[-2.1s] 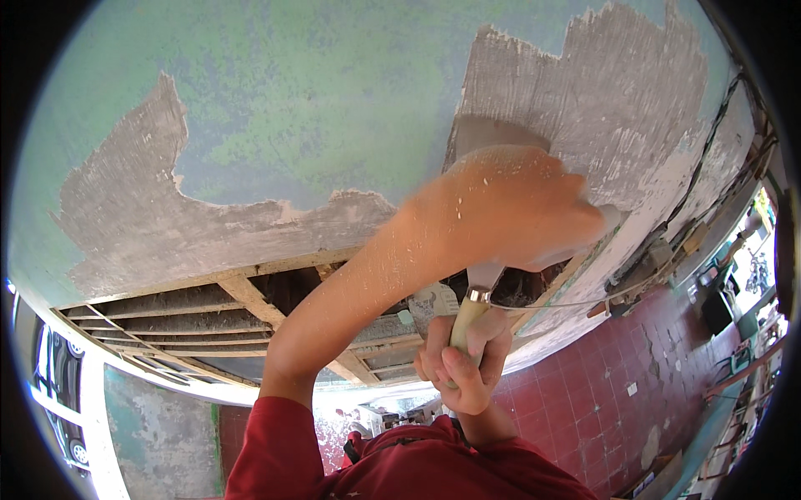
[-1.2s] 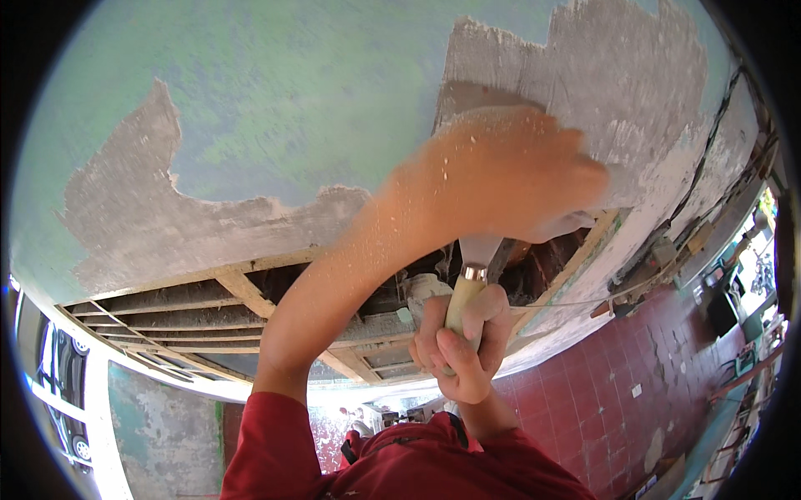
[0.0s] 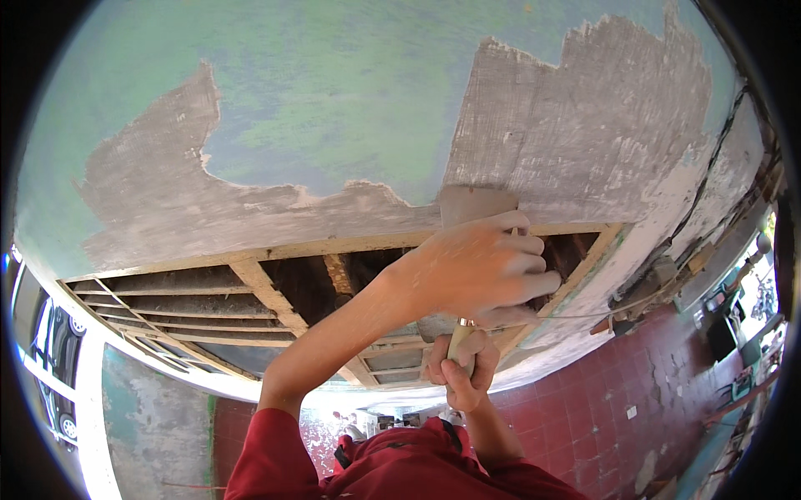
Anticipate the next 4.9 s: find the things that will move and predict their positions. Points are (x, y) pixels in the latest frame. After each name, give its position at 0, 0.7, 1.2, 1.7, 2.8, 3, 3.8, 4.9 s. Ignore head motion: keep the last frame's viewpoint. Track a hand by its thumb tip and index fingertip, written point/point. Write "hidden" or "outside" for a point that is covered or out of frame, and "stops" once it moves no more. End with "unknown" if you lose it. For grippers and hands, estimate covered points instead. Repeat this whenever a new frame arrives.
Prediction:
metal scraper with pale wooden handle: (471, 290) (526, 284) (489, 279) (458, 300) (456, 298) stops
left hand: (537, 318)/(529, 287) (430, 301)/(451, 294) (437, 294)/(456, 282) (446, 271)/(453, 280) (448, 254)/(448, 279) (450, 247)/(447, 274) (455, 248)/(450, 274) (451, 239)/(463, 254)
right hand: (445, 361)/(459, 360) (480, 352)/(494, 349) (465, 349)/(478, 346) (422, 381)/(437, 376) (414, 385)/(429, 380) (416, 382)/(430, 378) (423, 374)/(438, 372) (423, 378)/(436, 376)

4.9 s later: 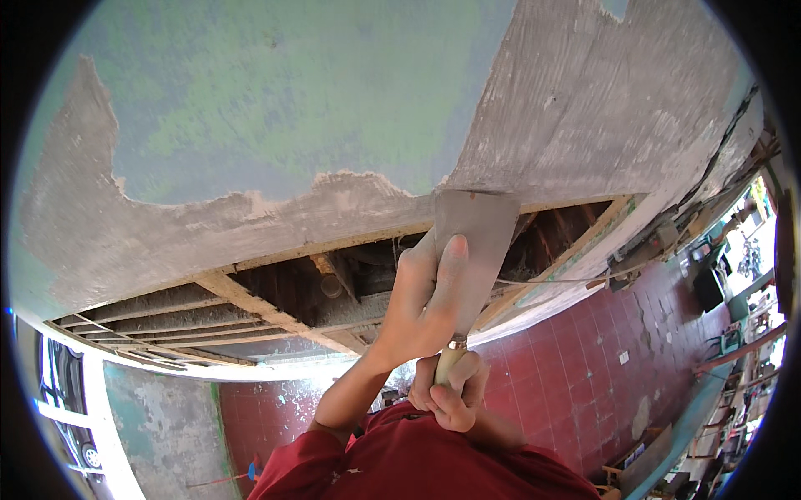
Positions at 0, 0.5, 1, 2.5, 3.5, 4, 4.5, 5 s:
metal scraper with pale wooden handle: (469, 294) (472, 287) (470, 296) (484, 276) (481, 281) (478, 278) (474, 288) (471, 284)
left hand: (460, 235)/(472, 246) (458, 231)/(472, 234) (459, 234)/(472, 237) (469, 215)/(481, 223) (472, 211)/(480, 226) (469, 211)/(480, 228) (465, 219)/(478, 230) (463, 219)/(476, 238)

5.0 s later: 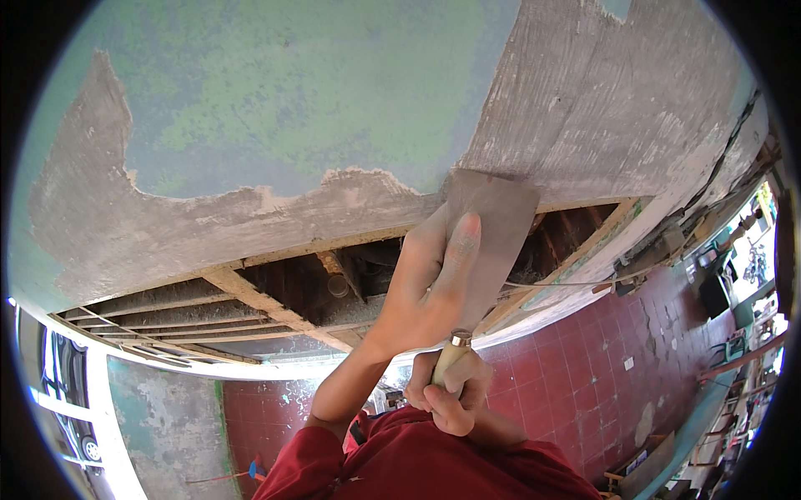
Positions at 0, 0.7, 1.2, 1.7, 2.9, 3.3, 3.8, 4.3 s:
metal scraper with pale wooden handle: (477, 284) (481, 280) (487, 288) (491, 269) (487, 284) (481, 292) (490, 269) (490, 274)
left hand: (470, 220)/(483, 239) (476, 209)/(483, 238) (483, 206)/(490, 232) (483, 193)/(492, 220) (480, 202)/(486, 217) (476, 211)/(484, 238) (481, 191)/(486, 223) (487, 190)/(494, 225)
right hand: (426, 392)/(440, 391) (430, 384)/(449, 381) (442, 384)/(459, 380) (440, 381)/(461, 378) (444, 380)/(463, 377) (439, 387)/(459, 382) (434, 377)/(457, 374) (437, 385)/(458, 380)

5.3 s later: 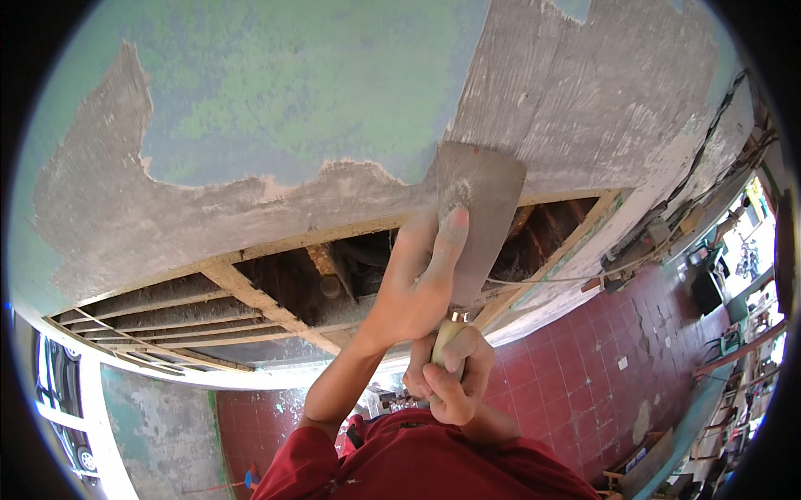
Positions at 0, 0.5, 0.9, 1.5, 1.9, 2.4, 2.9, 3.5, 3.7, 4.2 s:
metal scraper with pale wooden handle: (468, 262) (481, 262) (485, 247) (481, 258) (487, 245) (489, 237) (491, 252) (487, 251) (493, 234) (488, 252)
left hand: (458, 214)/(467, 215) (468, 205)/(472, 232) (473, 195)/(472, 219) (469, 195)/(481, 192) (469, 182)/(478, 196) (471, 176)/(478, 204) (479, 181)/(485, 203) (477, 185)/(482, 203) (478, 168)/(484, 190) (477, 181)/(483, 197)
right hand: (430, 366)/(444, 364) (436, 363)/(457, 362) (439, 358)/(458, 357) (437, 361)/(457, 361) (442, 353)/(458, 354) (446, 349)/(464, 346) (449, 360)/(471, 357) (450, 360)/(469, 354) (448, 351)/(467, 345) (448, 358)/(468, 357)

